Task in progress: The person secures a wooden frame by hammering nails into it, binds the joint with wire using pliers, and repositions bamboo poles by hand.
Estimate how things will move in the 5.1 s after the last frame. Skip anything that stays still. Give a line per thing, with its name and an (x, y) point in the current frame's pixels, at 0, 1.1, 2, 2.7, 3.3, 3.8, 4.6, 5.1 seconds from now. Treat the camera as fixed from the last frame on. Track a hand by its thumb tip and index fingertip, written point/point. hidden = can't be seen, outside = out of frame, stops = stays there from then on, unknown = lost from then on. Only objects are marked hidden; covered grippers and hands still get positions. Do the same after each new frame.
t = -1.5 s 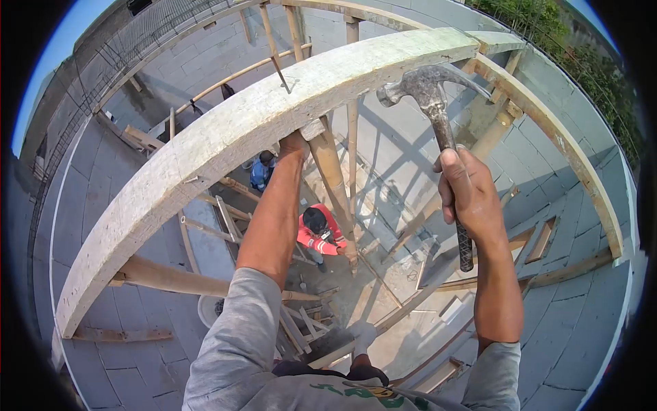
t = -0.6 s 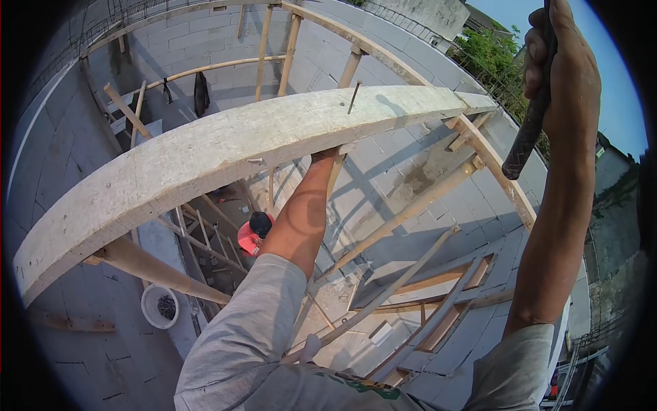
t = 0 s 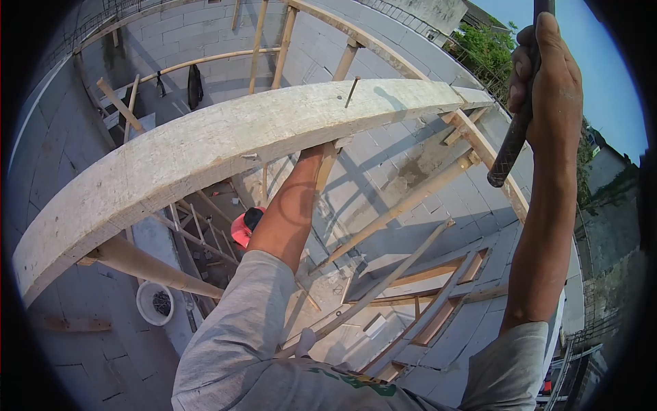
steel claw hammer: (538, 57) hidden (472, 81) (593, 57) hidden (525, 44) hidden hidden

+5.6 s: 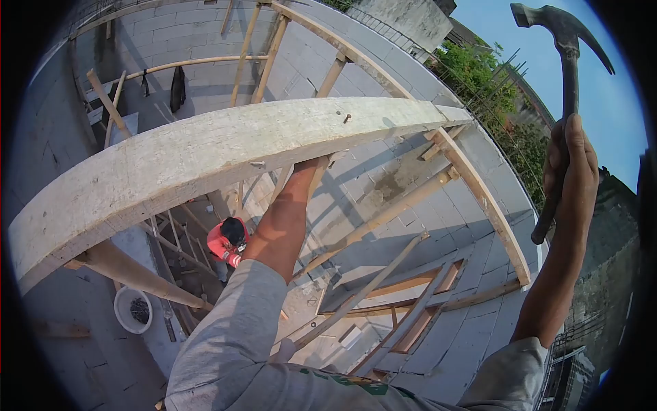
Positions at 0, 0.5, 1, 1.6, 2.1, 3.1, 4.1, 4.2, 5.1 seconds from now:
steel claw hammer: (570, 108) (438, 143) (402, 150) (410, 151) (429, 129) (402, 141) (363, 235) (360, 233) (321, 237)
right hand: (573, 119)/(555, 137) (572, 93)/(553, 112) (488, 114)/(477, 143) (432, 164)/(429, 169) (471, 120)/(464, 142) (404, 138)/(416, 160) (365, 247)/(351, 252) (359, 249)/(347, 247) (328, 248)/(324, 249)

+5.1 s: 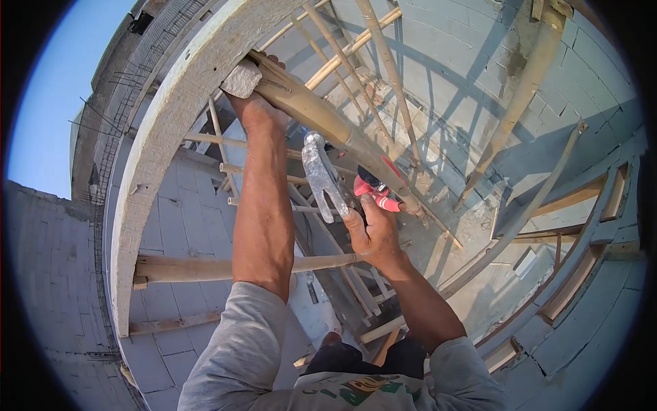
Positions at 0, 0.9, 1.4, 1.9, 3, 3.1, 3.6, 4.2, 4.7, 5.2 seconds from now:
steel claw hammer: (339, 195) (455, 323) (387, 311) (332, 319) (336, 344) (333, 341) (336, 327) (342, 330) (336, 324) (337, 323)
left hand: (231, 65)/(252, 57) (254, 168)/(278, 163) (259, 325)/(268, 324) (292, 341)/(298, 340) (283, 281)/(280, 283) (284, 282)/(284, 284) (285, 283)/(288, 283) (290, 282)/(289, 285) (292, 282)/(291, 283) (298, 287)/(299, 288)
right hand: (346, 213)/(358, 209) (449, 324)/(451, 338) (384, 316)/(401, 320) (331, 325)/(340, 322) (331, 349)/(335, 352) (328, 346)/(333, 350) (331, 332)/(338, 335) (337, 335)/(344, 338) (332, 329)/(338, 331) (332, 327)/(339, 329)

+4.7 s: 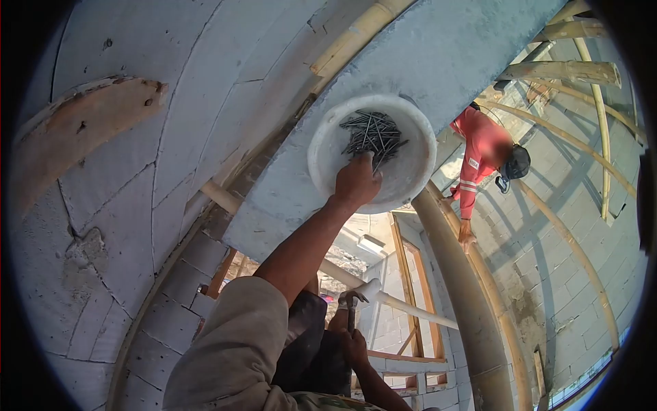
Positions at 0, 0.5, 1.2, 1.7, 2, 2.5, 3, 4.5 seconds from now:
steel claw hammer: (351, 324) (353, 323) (358, 318) (358, 331) (367, 348) (405, 377) (403, 391) (380, 368)
long steel nail: hidden hidden hidden hidden hidden (319, 319) outside hidden
left hand: (376, 169)/(366, 151) (351, 147)/(346, 145) (354, 143)/(348, 142) (360, 155)/(350, 152) (354, 186)/(349, 185) (329, 329)/(332, 310) outside outside
right hand: (344, 330)/(346, 338) (347, 328)/(350, 336) (350, 325)/(352, 333) (349, 341)/(353, 348) (359, 356)/(364, 359) (397, 383)/(404, 382) (394, 398)/(395, 390) (391, 364)/(383, 366)

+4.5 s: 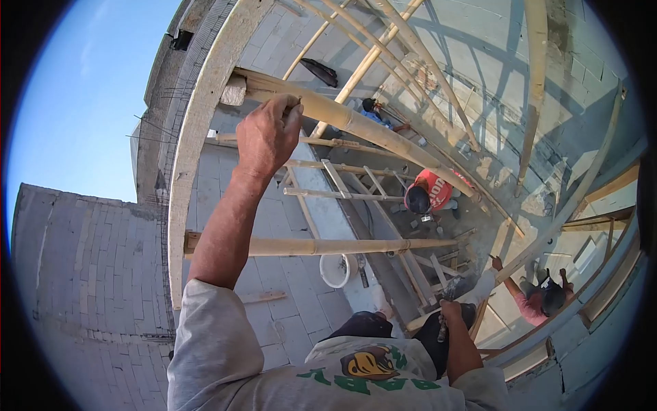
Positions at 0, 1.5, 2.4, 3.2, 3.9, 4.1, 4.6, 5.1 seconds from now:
steel claw hammer: (445, 313) (455, 309) (462, 297) (445, 228) (279, 42) (282, 41) (284, 40) (279, 47)
left hand: (300, 111)/(293, 105) (206, 40)/(209, 43) (232, 47)/(248, 42) (240, 35)/(252, 46) (242, 52)/(249, 54) (239, 49)/(252, 50) (247, 45)/(257, 46) (251, 29)/(260, 36)
right hand: (442, 301)/(441, 309) (450, 301)/(451, 311) (456, 297)/(463, 299) (437, 234)/(443, 237) (257, 42)/(256, 50) (259, 41)/(258, 49) (258, 45)/(260, 53) (254, 52)/(254, 60)

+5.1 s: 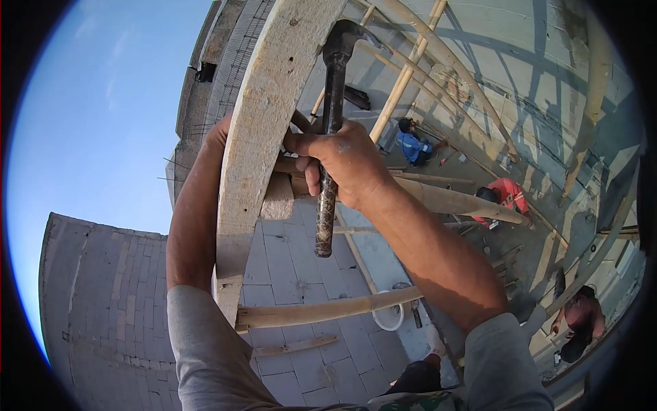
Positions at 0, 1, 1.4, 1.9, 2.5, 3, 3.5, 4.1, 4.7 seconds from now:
steel claw hammer: (332, 128) (334, 121) (329, 122) (330, 125) (333, 130) (436, 134) (411, 129) (400, 134) (376, 146)
left hand: (281, 98)/(295, 102) (268, 90)/(289, 94) (266, 73)/(296, 80) (262, 83)/(297, 92) (259, 83)/(299, 95) (266, 110)/(280, 114) (263, 107)/(282, 115) unknown
right hand: (295, 139)/(297, 150) (309, 139)/(308, 144) (298, 137)/(297, 142) (295, 132)/(300, 133) (299, 123)/(304, 136) (441, 123)/(414, 151) (409, 104)/(406, 154) (393, 120)/(399, 167) (381, 136)/(381, 175)

